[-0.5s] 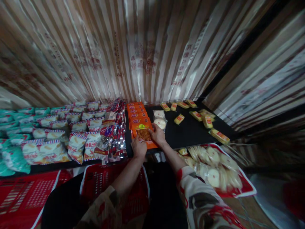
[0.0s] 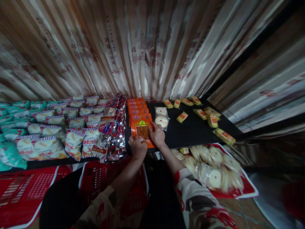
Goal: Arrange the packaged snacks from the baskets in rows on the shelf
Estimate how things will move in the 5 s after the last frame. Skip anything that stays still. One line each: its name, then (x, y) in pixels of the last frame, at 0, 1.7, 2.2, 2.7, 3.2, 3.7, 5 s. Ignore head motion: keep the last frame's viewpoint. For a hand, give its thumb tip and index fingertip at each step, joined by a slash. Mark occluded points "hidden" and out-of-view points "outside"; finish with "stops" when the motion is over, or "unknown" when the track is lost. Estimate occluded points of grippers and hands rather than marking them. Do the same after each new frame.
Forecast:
orange snack stick packet: hidden hidden (114, 183) (119, 197) (143, 203) (152, 165) (145, 139)

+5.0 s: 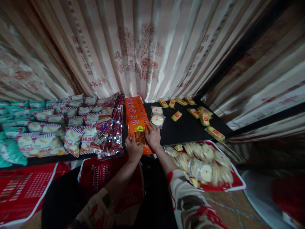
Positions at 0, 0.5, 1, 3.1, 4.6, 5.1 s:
left hand: (138, 144)/(135, 136) (142, 136)/(142, 128) (145, 137)/(141, 129) (143, 135)/(141, 128) (138, 135)/(138, 129) (140, 135)/(137, 128)

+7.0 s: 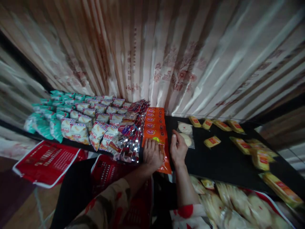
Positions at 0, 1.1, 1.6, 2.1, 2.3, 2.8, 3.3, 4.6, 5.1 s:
orange snack stick packet: hidden hidden hidden (125, 197) (118, 206) (117, 225) (159, 212) (161, 159) (160, 158)

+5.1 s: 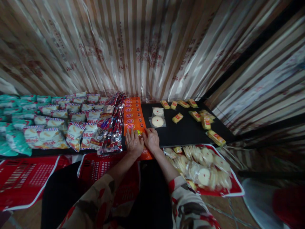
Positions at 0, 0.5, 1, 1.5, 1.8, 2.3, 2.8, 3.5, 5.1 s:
left hand: (141, 139)/(136, 131) (143, 139)/(138, 131) (147, 142)/(138, 130) (145, 140)/(137, 128) (144, 140)/(137, 129) (144, 139)/(137, 128) (144, 139)/(138, 128) (140, 140)/(137, 127) (144, 138)/(137, 128)
right hand: (144, 133)/(145, 129) (144, 128)/(146, 123) (142, 128)/(145, 125) (142, 126)/(145, 124) (141, 125)/(145, 118) (128, 112)/(129, 107) (128, 110)/(129, 106) (126, 109)/(126, 105) unknown

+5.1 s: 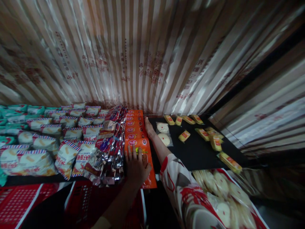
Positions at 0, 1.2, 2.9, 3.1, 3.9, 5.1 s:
left hand: (149, 163)/(141, 148) (149, 164)/(139, 147) (142, 134)/(137, 128) stops

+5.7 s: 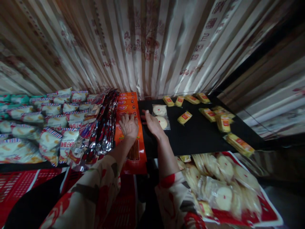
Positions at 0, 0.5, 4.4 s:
right hand: (147, 110)/(142, 111) (145, 111)/(140, 114) (102, 110)/(110, 106)

